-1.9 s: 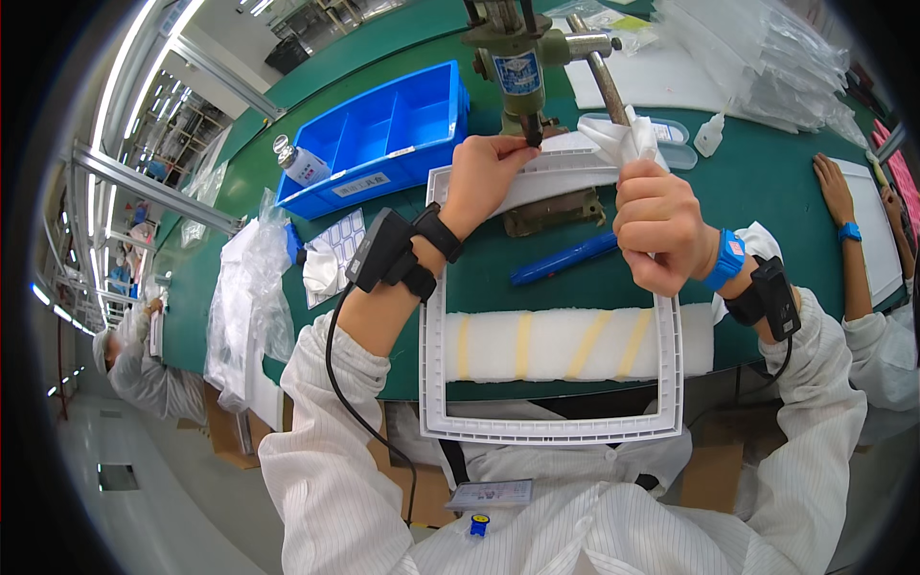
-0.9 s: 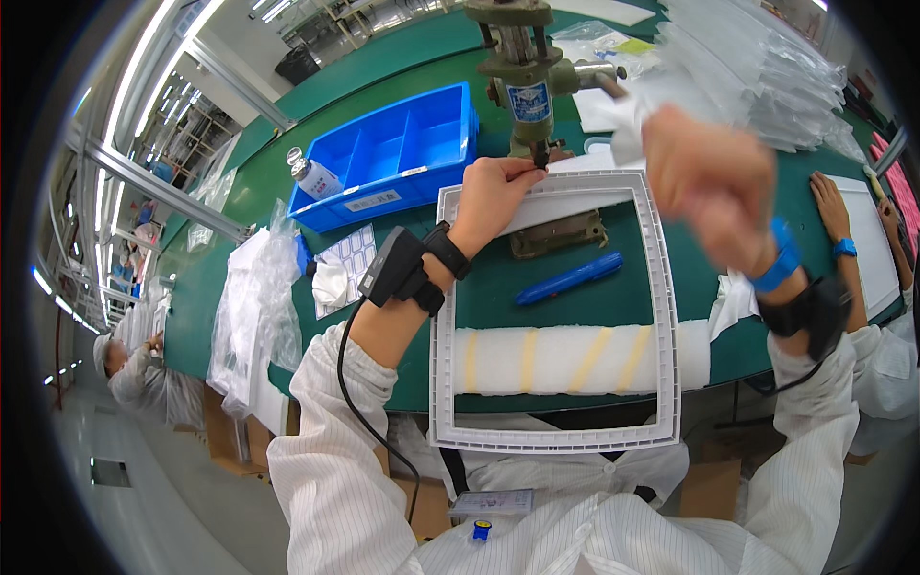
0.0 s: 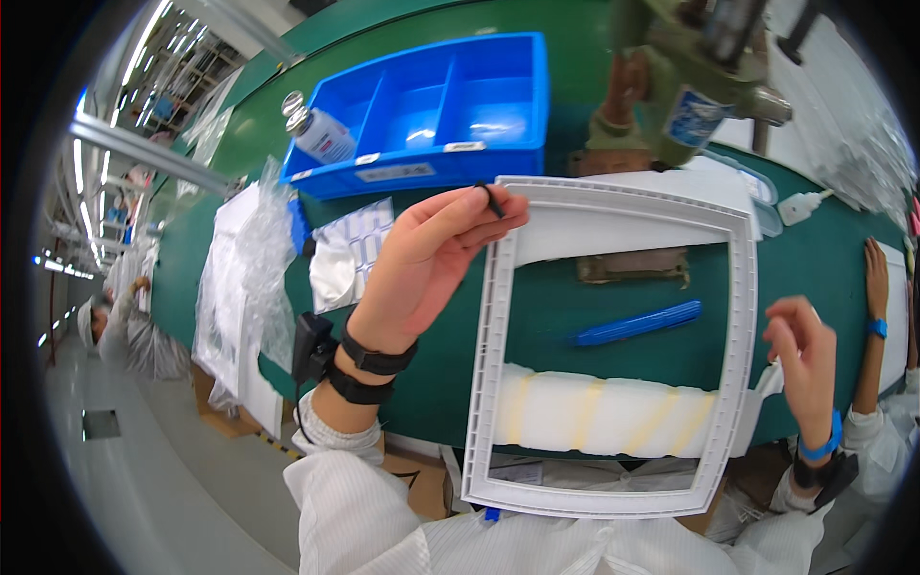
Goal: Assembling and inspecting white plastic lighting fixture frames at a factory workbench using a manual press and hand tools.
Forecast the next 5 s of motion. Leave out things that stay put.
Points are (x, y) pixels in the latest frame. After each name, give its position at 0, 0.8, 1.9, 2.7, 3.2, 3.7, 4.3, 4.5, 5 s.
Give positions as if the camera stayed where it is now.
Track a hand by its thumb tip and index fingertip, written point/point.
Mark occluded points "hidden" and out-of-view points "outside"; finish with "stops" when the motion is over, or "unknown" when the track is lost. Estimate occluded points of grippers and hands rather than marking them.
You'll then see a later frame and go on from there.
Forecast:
white rectangular plastic frame: (615, 345) (631, 400) (691, 422) (645, 469) (637, 455) (623, 347) (615, 346) (619, 340) (629, 350)
small black punch pin: (492, 201) (484, 209) (465, 191) (541, 390) (547, 359) (480, 236) (519, 223) (504, 224) (487, 220)
left hand: (466, 197)/(503, 192) (471, 205)/(494, 201) (453, 194)/(468, 189) (532, 396)/(545, 396) (539, 351)/(547, 362) (461, 236)/(482, 227) (498, 216)/(520, 207) (483, 221)/(506, 212) (468, 217)/(497, 209)
right hand: (775, 323)/(772, 318) (767, 418)/(770, 380) (781, 419)/(784, 374) (698, 433)/(696, 382) (752, 441)/(762, 416) (728, 208)/(723, 192) (822, 270)/(817, 239) (799, 390)/(798, 354) (721, 466)/(750, 383)

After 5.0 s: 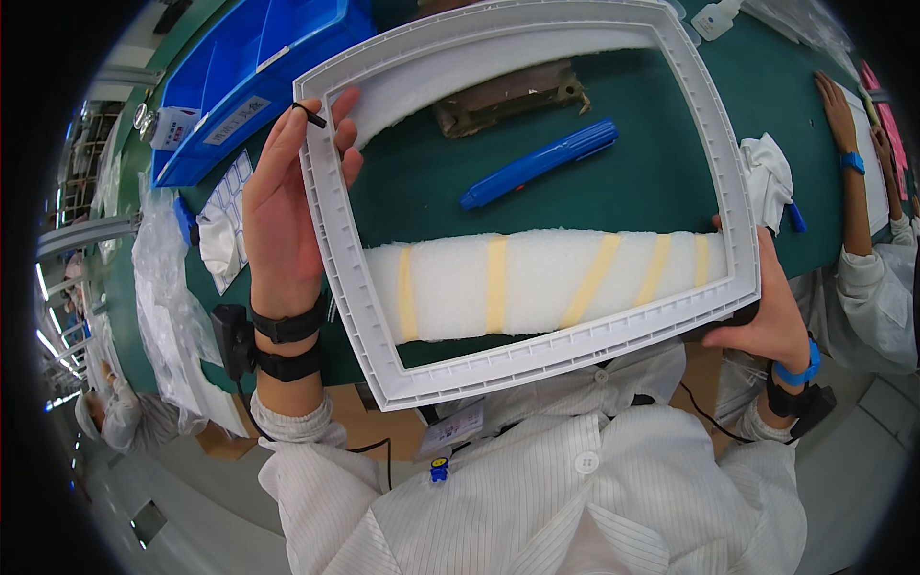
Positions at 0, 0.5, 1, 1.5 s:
white rectangular plastic frame: (532, 201) (529, 181) (540, 188) (541, 182)
small black punch pin: (309, 115) (321, 130) (350, 136) (436, 24)
left hand: (286, 121)/(317, 99) (298, 131)/(321, 116) (332, 132)/(350, 119) (432, 21)/(435, 20)
right hand: (714, 333)/(721, 224) (704, 304)/(741, 184) (699, 325)/(745, 211) unknown

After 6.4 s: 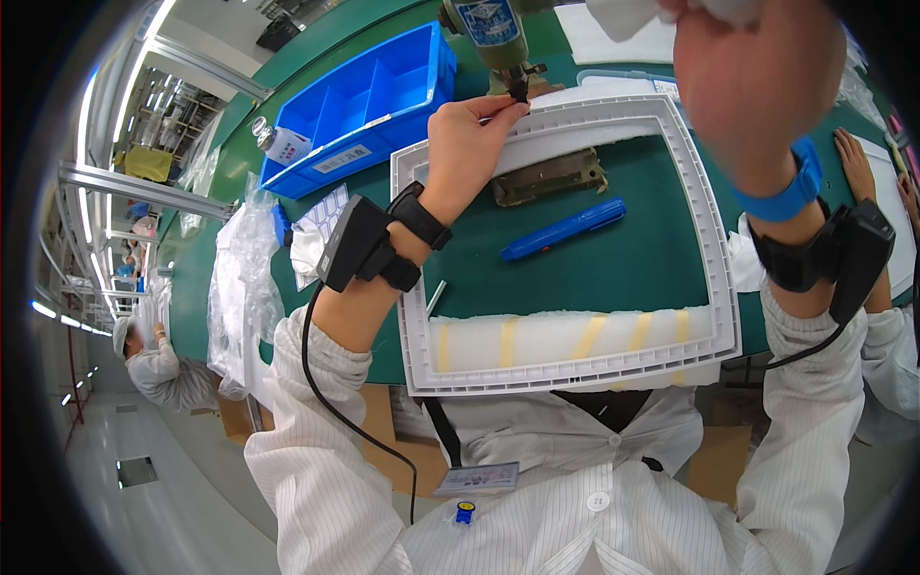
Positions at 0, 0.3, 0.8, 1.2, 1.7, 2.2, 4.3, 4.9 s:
white rectangular plastic frame: (563, 247) (565, 247) (564, 249) (562, 247) (569, 250) (566, 251) (524, 246) (524, 246)
cloth-wrapped press lever: hidden (627, 31) (628, 61) (624, 82) (617, 90) (616, 91) hidden hidden
small black punch pin: (517, 105) (519, 104) (521, 106) (521, 105) (523, 106) (521, 109) (378, 206) (378, 212)
left hand: (520, 108)/(510, 102) (525, 110)/(513, 101) (527, 113)/(512, 104) (525, 114)/(513, 105) (528, 116)/(515, 107) (526, 116)/(513, 107) (385, 210)/(387, 201) (365, 196)/(365, 187)

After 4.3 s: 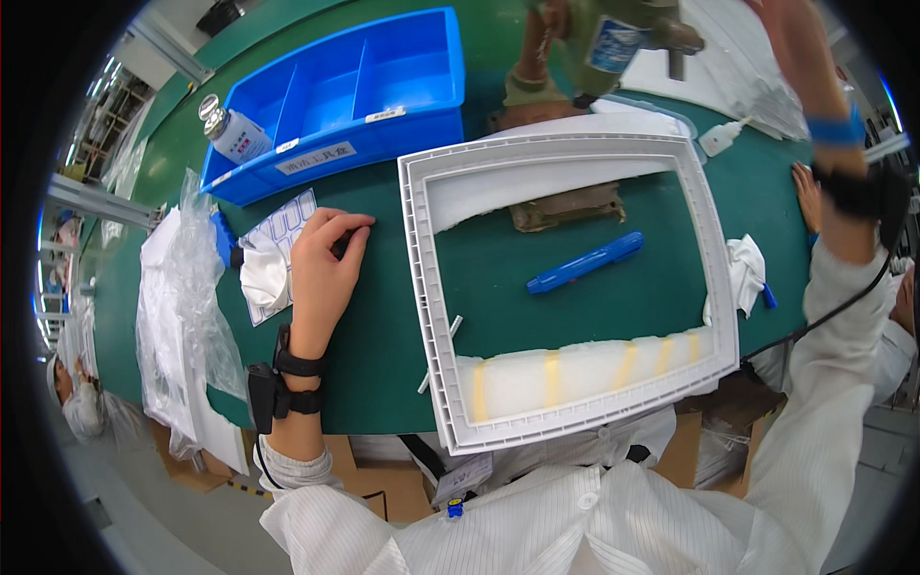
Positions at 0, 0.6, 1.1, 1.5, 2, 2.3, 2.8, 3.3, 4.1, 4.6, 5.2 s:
white rectangular plastic frame: (568, 287) (568, 287) (607, 280) (728, 358) (843, 285) (837, 272) (828, 276) (849, 324) (902, 294) stops
clear plastic bag: hidden hidden hidden hidden hidden hidden hidden hidden (369, 418) (390, 366) hidden
thin white stick: (443, 349) (443, 349) (443, 349) (443, 349) (443, 349) (443, 349) (443, 349) (446, 300) (428, 308) stops
left hand: (363, 228)/(366, 217) (342, 211)/(341, 199) (366, 293)/(390, 289) (479, 370)/(506, 345) (426, 282)/(425, 275) (416, 276)/(418, 273) (435, 317)/(439, 284) (446, 310)/(438, 296) (320, 463)/(325, 459) (425, 368)/(409, 356) (400, 369)/(393, 363)

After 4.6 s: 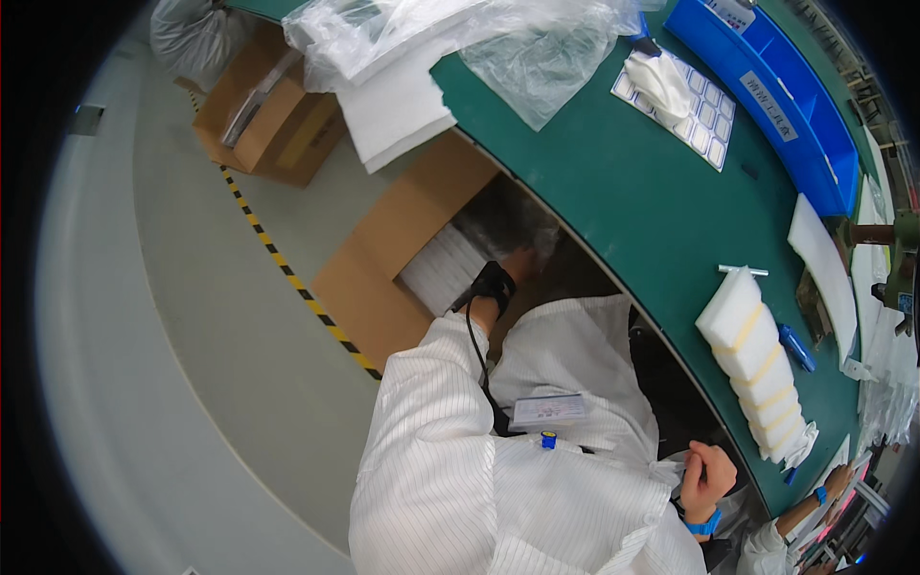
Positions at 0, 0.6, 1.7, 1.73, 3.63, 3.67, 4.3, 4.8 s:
white rectangular plastic frame: hidden hidden (464, 236) (467, 248) (681, 464) (677, 459) (632, 382) (777, 485)
clear plastic bag: (517, 230) hidden hidden hidden (708, 409) (688, 401) (261, 308) (486, 249)
left hand: (539, 263)/(537, 241) (513, 240)/(511, 229) (424, 257)/(401, 243) (430, 256)/(404, 237) (699, 279)/(696, 249) (673, 265)/(670, 236) (290, 258)/(292, 246) (508, 225)/(504, 225)
right hand: (699, 454)/(696, 445) (662, 450)/(667, 441) (662, 441)/(665, 426) (660, 438)/(663, 421) (646, 534)/(685, 488) (621, 536)/(658, 490) (632, 489)/(645, 470) outside

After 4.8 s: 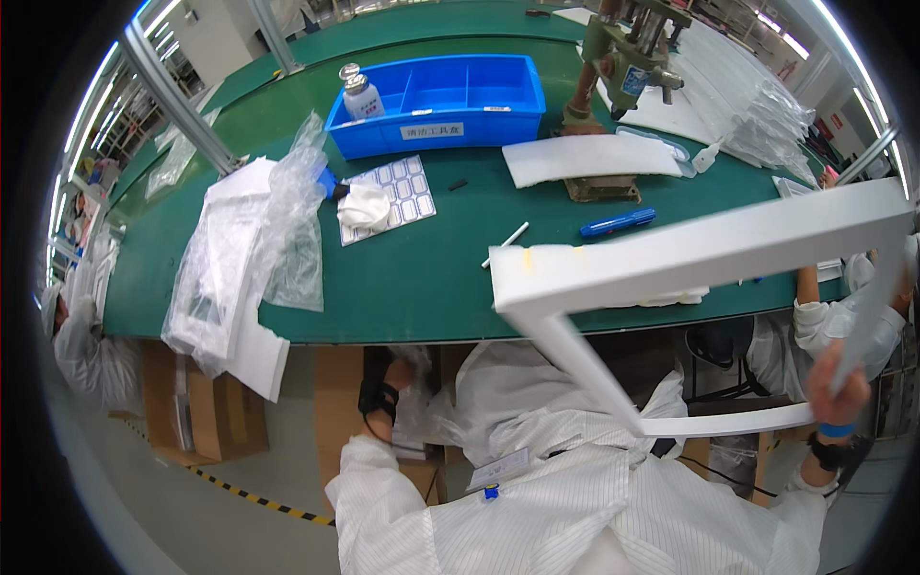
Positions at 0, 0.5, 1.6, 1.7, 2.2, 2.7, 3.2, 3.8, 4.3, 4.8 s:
white rectangular plastic frame: (842, 220) (842, 220) (842, 220) (842, 220) (842, 220) (842, 220) (859, 211) (829, 215) (835, 210) (837, 213)
white rectangular plastic frame: (704, 309) (750, 206) (578, 230) (610, 234) (607, 241) (607, 241) (607, 241) (607, 241) hidden hidden
clear plastic bag: (414, 395) (370, 429) (232, 237) (293, 215) (539, 132) (539, 132) hidden hidden hidden hidden
small white glue bottle: (704, 160) (704, 160) (704, 160) (704, 160) (709, 154) (787, 273) (818, 265) (817, 267) (830, 273) (835, 266)
left hand: (416, 367)/(414, 369) (316, 400)/(324, 395) (239, 184)/(224, 198) (248, 166)/(239, 179) (697, 266)/(684, 276) (762, 196)/(768, 196) (783, 262)/(789, 265) (756, 196)/(757, 190) (778, 203)/(779, 188) (785, 207)/(788, 199)
right hand: (854, 379)/(829, 378) (860, 361)/(855, 324) (657, 307)/(667, 288) (708, 261)/(714, 244) (704, 162)/(706, 163) (775, 279)/(778, 274) (812, 276)/(809, 267) (815, 277)/(809, 272) (828, 283)/(825, 279) (833, 272)/(827, 268)

